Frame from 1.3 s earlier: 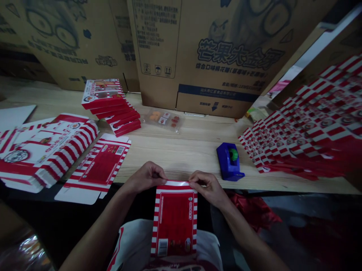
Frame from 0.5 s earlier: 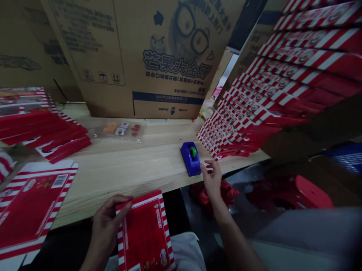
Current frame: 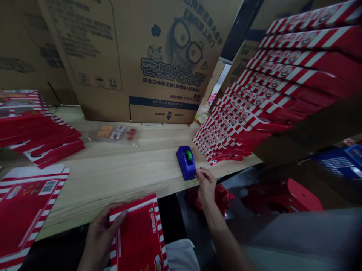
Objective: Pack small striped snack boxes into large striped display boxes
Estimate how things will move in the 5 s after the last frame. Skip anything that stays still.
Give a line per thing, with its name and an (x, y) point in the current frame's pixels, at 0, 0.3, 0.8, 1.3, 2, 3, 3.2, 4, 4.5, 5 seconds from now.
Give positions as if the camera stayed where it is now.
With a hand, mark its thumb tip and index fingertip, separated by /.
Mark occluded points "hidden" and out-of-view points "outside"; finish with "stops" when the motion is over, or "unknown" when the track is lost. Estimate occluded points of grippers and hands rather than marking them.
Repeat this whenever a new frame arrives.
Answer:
small red striped snack box: (137, 237) (138, 241) (115, 255) (122, 258) (68, 122) outside stops
small red striped snack box: (24, 211) (24, 211) (24, 211) (24, 211) outside (42, 228) (95, 212) (120, 208) stops
left hand: (126, 213)/(123, 206) (126, 208)/(121, 203) (131, 203)/(129, 202) (134, 219)/(135, 216) (45, 199)/(6, 191) (63, 230)/(15, 205) (101, 227)/(68, 193) (122, 217)/(109, 196) (114, 215)/(111, 195) (93, 212)/(109, 211)
right hand: (196, 171)/(195, 173) (195, 179)/(195, 181) (146, 202)/(153, 205) (144, 218)/(139, 216) (74, 132)/(80, 128) (65, 217)/(69, 201) (100, 221)/(99, 205) (131, 212)/(130, 192) (127, 207)/(129, 194) unknown

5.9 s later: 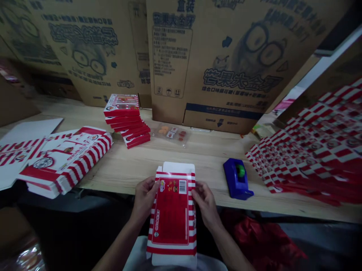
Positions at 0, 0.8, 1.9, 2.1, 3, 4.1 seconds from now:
small red striped snack box: (173, 212) (177, 225) (177, 230) (173, 228) (179, 225) (171, 217)
left hand: (162, 181)/(164, 175) (169, 189)/(169, 182) (168, 195)/(165, 196) (163, 194)/(162, 194) (171, 195)/(171, 189) (183, 185)/(182, 184)
right hand: (192, 190)/(192, 185) (193, 192)/(191, 184) (195, 196)/(193, 195) (230, 189)/(230, 186) (248, 200)/(246, 202) (184, 190)/(193, 188)

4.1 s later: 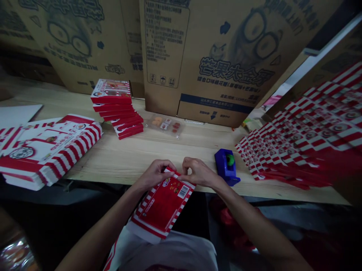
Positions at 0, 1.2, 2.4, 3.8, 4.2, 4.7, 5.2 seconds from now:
small red striped snack box: (164, 203) (141, 166) (144, 171) (164, 215) (166, 221) (163, 223) (164, 220)
clear wrapped candy tray: (165, 125) hidden (185, 163) hidden hidden hidden hidden
left hand: (176, 174)/(175, 173) (139, 181)/(134, 152) (151, 192)/(152, 160) (159, 196)/(155, 172) (159, 189)/(157, 192) (158, 188)/(158, 190) (158, 185)/(157, 185)

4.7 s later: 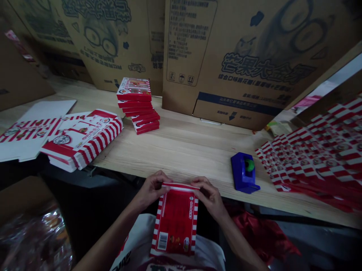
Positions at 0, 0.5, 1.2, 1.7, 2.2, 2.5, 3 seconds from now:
small red striped snack box: (176, 219) (177, 216) (177, 220) (180, 212) (180, 212) (181, 213) (187, 227)
left hand: (172, 185)/(172, 186) (172, 181)/(171, 181) (173, 184)/(172, 186) (174, 183)/(174, 183) (177, 185)/(173, 182) (179, 184)/(176, 182) (191, 188)/(187, 188)
right hand: (195, 188)/(192, 188) (191, 183)/(194, 185) (195, 189)/(194, 191) (262, 182)/(260, 183) (263, 186)/(255, 187) (255, 194)/(252, 198) (209, 194)/(213, 196)

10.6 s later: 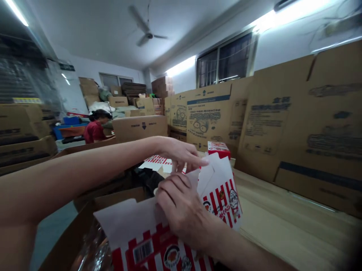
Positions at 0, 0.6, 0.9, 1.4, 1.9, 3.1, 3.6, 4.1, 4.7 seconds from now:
large striped display box: (175, 226) (213, 224) (275, 231) (268, 227) (273, 229) (269, 227) (268, 229) (274, 235) (270, 242)
left hand: (199, 172)/(191, 175) (205, 173)/(203, 173) (229, 170)/(230, 171) (228, 182)/(226, 184) unknown
right hand: (164, 196)/(158, 198) (249, 211)/(225, 201) (308, 217)/(286, 215) (265, 221)/(264, 227) (266, 221)/(265, 212) (293, 219)/(312, 204) (299, 224)/(309, 208) (279, 194)/(268, 191) (273, 228)/(264, 199)

